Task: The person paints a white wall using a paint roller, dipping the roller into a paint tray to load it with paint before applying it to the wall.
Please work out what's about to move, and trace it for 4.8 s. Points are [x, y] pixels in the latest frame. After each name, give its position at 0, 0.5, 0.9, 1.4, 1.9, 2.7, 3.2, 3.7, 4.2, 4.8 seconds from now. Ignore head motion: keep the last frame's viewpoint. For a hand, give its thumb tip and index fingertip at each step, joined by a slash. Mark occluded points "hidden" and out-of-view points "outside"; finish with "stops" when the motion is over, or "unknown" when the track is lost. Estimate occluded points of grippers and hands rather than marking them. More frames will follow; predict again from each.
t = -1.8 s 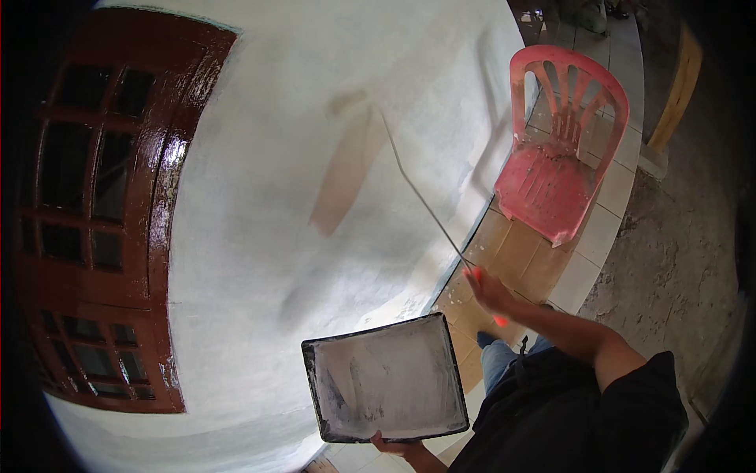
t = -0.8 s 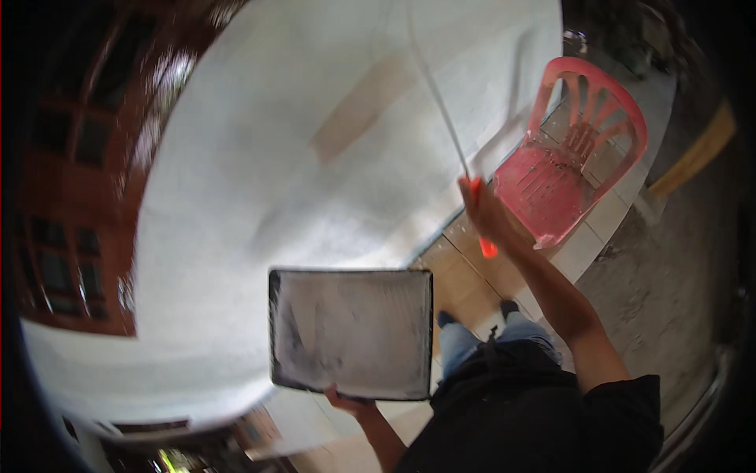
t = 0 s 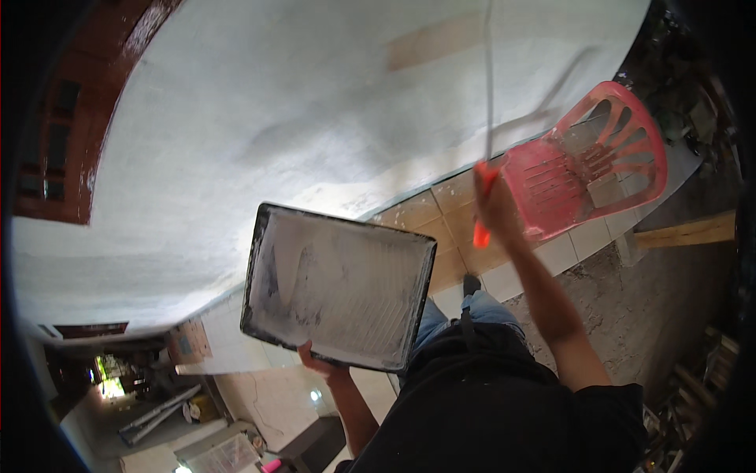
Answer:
long paint roller with orange handle: [490, 89] [496, 53] [498, 65] [482, 98] [461, 120] [472, 108] [455, 106] [436, 96] [470, 66] [441, 86]
black paint tray: [338, 287] [333, 287] [332, 283] [335, 268] [336, 265] [321, 248] [324, 249] stops
left hand: [306, 344]/[308, 319] [300, 345]/[302, 317] [303, 341]/[299, 313] [305, 325]/[311, 304] [302, 323]/[304, 296] [293, 298]/[302, 278] [293, 300]/[306, 281] [298, 302]/[310, 285] stops
right hand: [476, 176]/[479, 188] [482, 151]/[485, 164] [492, 166]/[495, 173] [484, 201]/[490, 202] [462, 225]/[469, 228] [470, 225]/[468, 246] [446, 227]/[440, 254] [427, 212]/[420, 241] [449, 178]/[439, 211] [420, 192]/[412, 220]

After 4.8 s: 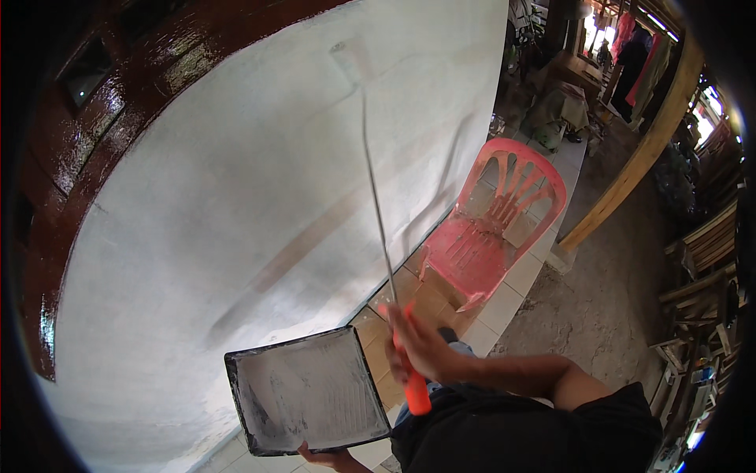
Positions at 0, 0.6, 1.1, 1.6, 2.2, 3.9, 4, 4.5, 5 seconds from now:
long paint roller with orange handle: [379, 215] [387, 217] [438, 170] [476, 154] [495, 163] [561, 191] [563, 183] [579, 169] [616, 199]
black paint tray: [307, 391] [325, 381] [345, 375] [361, 365] [386, 353] [479, 290] [487, 283] [516, 260] [555, 243]
left hand: [302, 445]/[301, 425] [316, 437]/[310, 415] [337, 435]/[327, 413] [352, 422]/[343, 405] [380, 409]/[367, 395] [471, 348]/[455, 335] [486, 338]/[468, 324] [520, 311]/[500, 296] [541, 295]/[528, 280]
right hand: [392, 304]/[392, 328] [419, 316]/[421, 349] [451, 252]/[445, 283] [481, 213]/[471, 238] [505, 213]/[500, 235] [606, 256]/[609, 264] [618, 254]/[619, 256] [629, 254]/[631, 258] [648, 298]/[649, 303]

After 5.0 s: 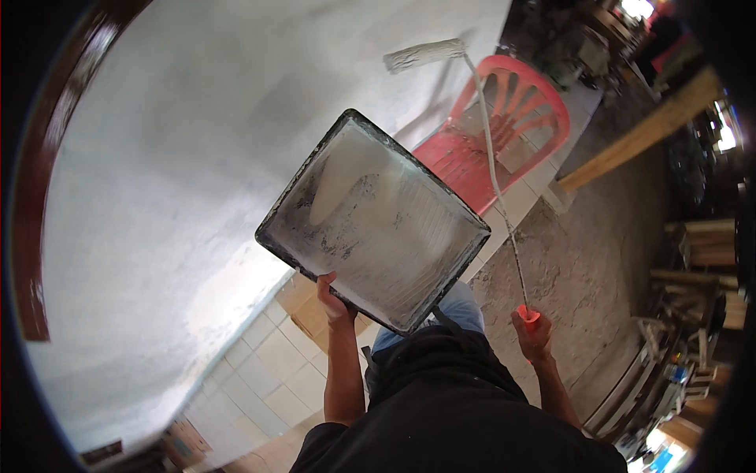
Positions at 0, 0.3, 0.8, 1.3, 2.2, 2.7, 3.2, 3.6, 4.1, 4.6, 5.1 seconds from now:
long paint roller with orange handle: [494, 183] [537, 230] [542, 363] outside outside outside outside outside outside outside outside
black paint tray: [372, 222] [408, 227] [419, 286] [232, 411] outside outside outside outside outside outside outside
left hand: [331, 274]/[334, 256] [342, 279]/[352, 257] [324, 283]/[360, 263] [164, 355]/[198, 355] outside outside outside outside outside outside outside
right hand: [515, 316]/[520, 322] [522, 381]/[525, 386] outside outside outside outside outside outside outside outside unknown

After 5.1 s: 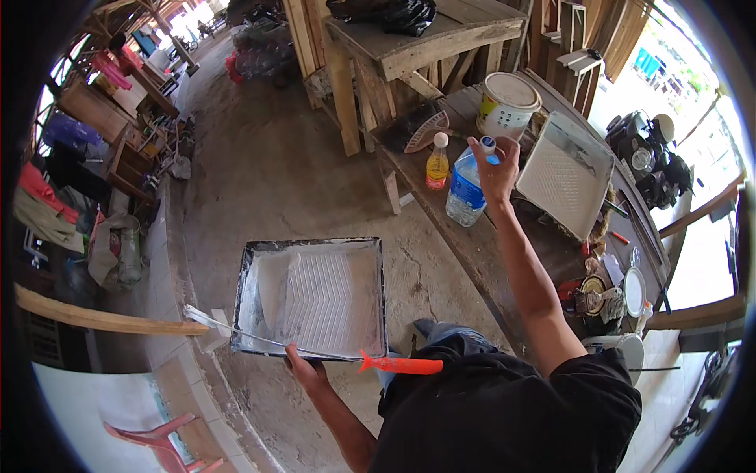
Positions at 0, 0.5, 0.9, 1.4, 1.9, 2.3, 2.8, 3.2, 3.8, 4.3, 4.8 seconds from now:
long paint roller with orange handle: [310, 351] [299, 324] [300, 302] [277, 289] [283, 280] [289, 276] [293, 271] [297, 258] [303, 255] [303, 249] [304, 248]
black paint tray: [311, 298] [309, 277] [309, 253] [303, 241] [315, 236] [325, 232] [333, 228] [340, 219] stops
large water bottle with blue label: [470, 184] [470, 184] [470, 184] [470, 184] [470, 184] [470, 184] [470, 184] [451, 115] [449, 126] [446, 180] [460, 184]
small blue bottle cap: [487, 142] [491, 123] [487, 106] [477, 91] [469, 78] [475, 92] [489, 117] hidden hidden hidden hidden
left hand: [288, 345]/[291, 336] [290, 318]/[288, 310] [289, 292]/[285, 286] [265, 276]/[271, 270] [274, 268]/[281, 265] [284, 263]/[288, 260] [289, 260]/[293, 257] [299, 255]/[303, 251] [303, 249]/[309, 245] stops
right hand: [477, 141]/[501, 137] [480, 124]/[493, 118] [475, 106]/[487, 99] [474, 93]/[473, 79] [466, 83]/[466, 74] [466, 83]/[462, 76] [468, 127]/[489, 104] [456, 126]/[475, 102] [467, 129]/[464, 101] [457, 178]/[438, 161] [463, 182]/[446, 160]

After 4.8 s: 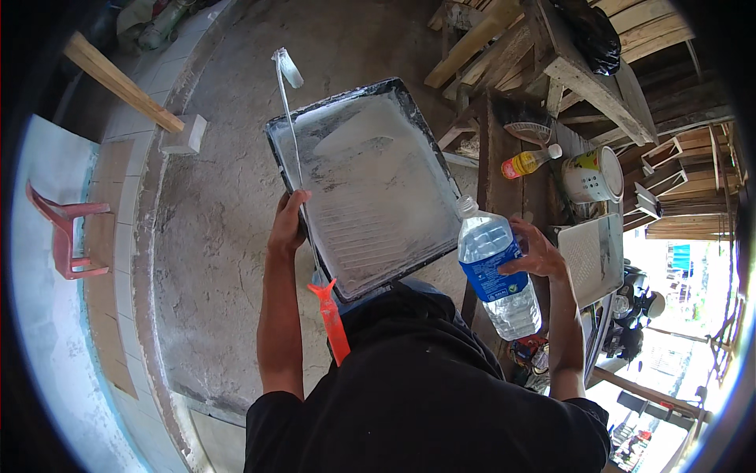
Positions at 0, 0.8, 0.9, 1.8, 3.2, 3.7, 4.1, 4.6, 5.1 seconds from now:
long paint roller with orange handle: [302, 193] [304, 194] [304, 194] [306, 194] [311, 192] [312, 192] [312, 192] [292, 195] [253, 216]
black paint tray: [367, 189] [370, 191] [370, 191] [373, 192] [378, 190] [379, 190] [379, 188] [367, 189] [316, 186]
large water bottle with blue label: [497, 271] [504, 270] [504, 270] [507, 269] [509, 268] [509, 268] [507, 262] [554, 227] [561, 215]
left hand: [303, 192]/[313, 186] [306, 193]/[314, 187] [306, 192]/[314, 187] [309, 191]/[316, 186] [315, 191]/[320, 184] [316, 190]/[323, 185] [316, 191]/[322, 184] [299, 192]/[307, 188] [253, 202]/[264, 200]
right hand: [501, 274]/[504, 226] [506, 267]/[503, 233] [506, 265]/[504, 232] [511, 264]/[505, 228] [515, 261]/[505, 228] [516, 259]/[506, 228] [516, 258]/[507, 225] [575, 231]/[582, 205] [567, 214]/[588, 218]

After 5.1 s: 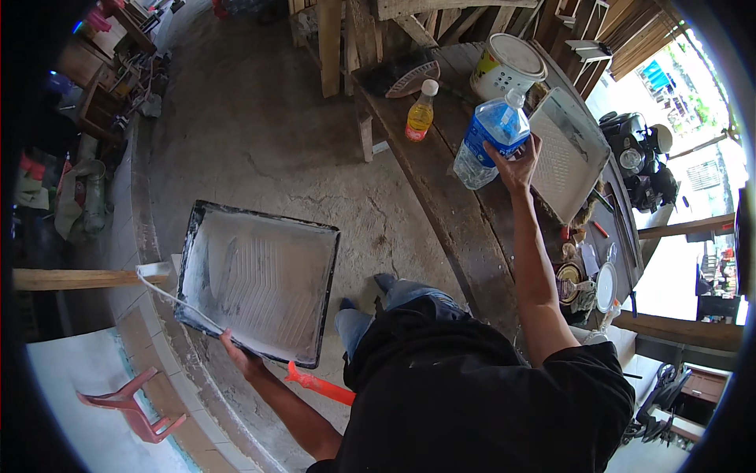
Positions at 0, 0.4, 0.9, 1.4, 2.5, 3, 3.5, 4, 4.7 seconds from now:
long paint roller with orange handle: [232, 338] [231, 353] [228, 350] [231, 362] [244, 384] [253, 411] [243, 443] [231, 443] [170, 444]
black paint tray: [259, 284] [250, 298] [248, 296] [244, 303] [242, 325] [240, 360] [210, 402] [206, 411] [188, 456]
large water bottle with blue label: [491, 141] [492, 152] [477, 147] [477, 147] [477, 147] [477, 147] [477, 147] [477, 147] hidden
small blue bottle cap: hidden hidden [547, 174] [533, 114] hidden hidden [448, 139] hidden hidden
left hand: [223, 330]/[233, 320] [223, 346]/[230, 334] [222, 347]/[228, 335] [224, 359]/[231, 348] [237, 382]/[239, 372] [247, 406]/[247, 401] [231, 441]/[225, 429] [232, 442]/[227, 436] outside/[209, 471]
right hand: [487, 145]/[517, 128] [485, 158]/[520, 140] [535, 172]/[551, 160] [519, 116]/[528, 105] [502, 114]/[519, 115] [473, 136]/[490, 140] [284, 337]/[271, 325] [263, 401]/[243, 391] [188, 416]/[179, 411]

